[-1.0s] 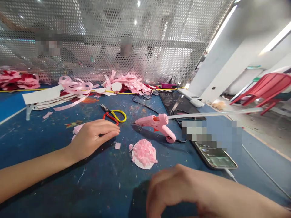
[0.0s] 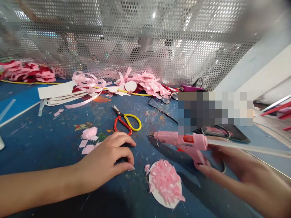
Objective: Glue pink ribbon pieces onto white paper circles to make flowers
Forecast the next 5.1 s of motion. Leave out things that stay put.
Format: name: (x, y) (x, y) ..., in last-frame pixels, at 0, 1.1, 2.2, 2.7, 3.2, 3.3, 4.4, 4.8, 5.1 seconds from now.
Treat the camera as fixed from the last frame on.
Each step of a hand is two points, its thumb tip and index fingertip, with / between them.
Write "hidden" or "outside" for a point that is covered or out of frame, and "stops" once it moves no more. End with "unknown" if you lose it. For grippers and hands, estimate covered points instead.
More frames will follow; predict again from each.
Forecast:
pink hot glue gun: hidden (194, 190) (188, 189) (190, 189) (191, 146) (190, 146) (193, 150) stops
small pink ribbon piece: (131, 168) (145, 149) (144, 152) (144, 148) (147, 152) (150, 156) outside outside outside
left hand: (133, 162)/(131, 167) (147, 149)/(146, 147) (146, 153)/(145, 150) (145, 147)/(144, 146) (148, 148)/(145, 149) (151, 153)/(148, 152) outside/(186, 213) outside/(188, 210) outside/(183, 197)

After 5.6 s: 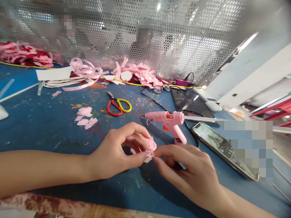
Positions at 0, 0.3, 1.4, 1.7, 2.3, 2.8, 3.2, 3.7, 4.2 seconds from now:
left hand: (151, 155)/(149, 142) (147, 156)/(149, 145) (145, 163)/(154, 167) (142, 163)/(164, 151) (149, 175)/(161, 172) (155, 172)/(165, 171) (150, 157)/(154, 158) (144, 135)/(147, 141) (138, 128)/(146, 131)
right hand: (156, 154)/(153, 158) (155, 155)/(152, 160) (150, 165)/(158, 180) (155, 157)/(162, 169) (152, 160)/(162, 164) (154, 160)/(164, 167) (154, 158)/(163, 170) (155, 158)/(165, 174) (156, 158)/(166, 173)

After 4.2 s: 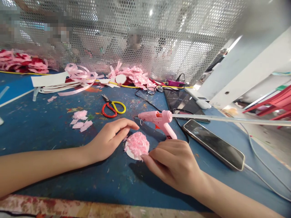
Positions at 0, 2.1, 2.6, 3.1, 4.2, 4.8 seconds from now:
pink hot glue gun: (158, 119) (157, 117) (156, 117) (157, 117) hidden (152, 134)
small pink ribbon piece: hidden hidden (82, 113) (79, 101) (127, 115) (126, 119)
left hand: (130, 127)/(138, 130) (82, 112)/(83, 111) (82, 111)/(83, 110) (80, 100)/(77, 101) (126, 116)/(125, 114) (124, 118)/(120, 108)
right hand: (145, 153)/(155, 166) (160, 128)/(166, 129) (155, 127)/(166, 133) (152, 125)/(158, 127) unknown

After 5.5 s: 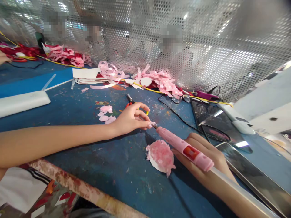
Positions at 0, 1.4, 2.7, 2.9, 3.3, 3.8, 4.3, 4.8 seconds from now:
pink hot glue gun: (185, 149) (193, 132) (191, 132) stops
small pink ribbon piece: (152, 124) (152, 126) (168, 157) (168, 154) (171, 157) (171, 158) (168, 161) (165, 169)
left hand: (151, 125)/(149, 112) (151, 127)/(148, 115) (167, 158)/(162, 138) (164, 156)/(164, 140) (169, 161)/(165, 141) (165, 160)/(166, 142) (163, 161)/(168, 145) (161, 163)/(175, 158)
right hand: (178, 149)/(184, 156) (182, 135)/(187, 142) (174, 160)/(169, 160) (174, 157)/(170, 159) (172, 158)/(168, 161) (172, 158)/(170, 161) (175, 162)/(169, 164) (169, 167)/(169, 175)

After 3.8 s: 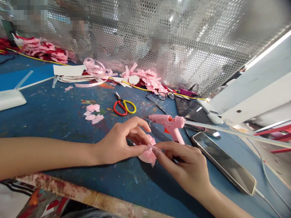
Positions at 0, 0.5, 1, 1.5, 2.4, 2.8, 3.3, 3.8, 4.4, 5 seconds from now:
small pink ribbon piece: (153, 148) (151, 150) (148, 158) hidden hidden (150, 158) hidden hidden hidden hidden
white paper circle with pink ribbon petals: (147, 151) (147, 151) (147, 151) (147, 151) (147, 151) (147, 151) (147, 151) (147, 151) (147, 150) (141, 159)
left hand: (148, 150)/(148, 133) (146, 151)/(150, 136) (145, 153)/(155, 147) (148, 160)/(153, 163) (146, 168)/(150, 172) (144, 153)/(161, 149) (149, 160)/(156, 158) (144, 128)/(147, 137) (140, 120)/(150, 122) (130, 106)/(147, 118)
right hand: (154, 147)/(152, 151) (156, 150)/(152, 153) (152, 156)/(152, 163) (151, 160)/(158, 175) (149, 166)/(156, 185) (155, 156)/(154, 163) (153, 153)/(163, 167) (163, 144)/(171, 161) (141, 171)/(145, 132) (158, 143)/(153, 139)

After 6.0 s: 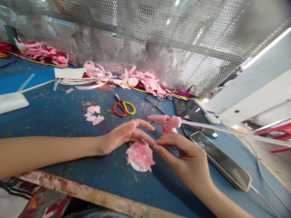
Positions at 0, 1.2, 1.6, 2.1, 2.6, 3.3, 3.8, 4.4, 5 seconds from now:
left hand: (136, 119)/(153, 130) (129, 203)/(163, 154) (133, 200)/(162, 156) (137, 195)/(161, 156) (141, 186)/(157, 160) (140, 181)/(156, 161) (137, 177)/(157, 158) (146, 163)/(157, 142) (145, 179)/(155, 150)
right hand: (155, 145)/(155, 146) (171, 182)/(151, 167) (167, 176)/(154, 166) (162, 171)/(153, 167) (159, 167)/(153, 168) (159, 167)/(151, 164) (160, 165)/(157, 165) (159, 149)/(156, 152) (157, 159)/(163, 167)

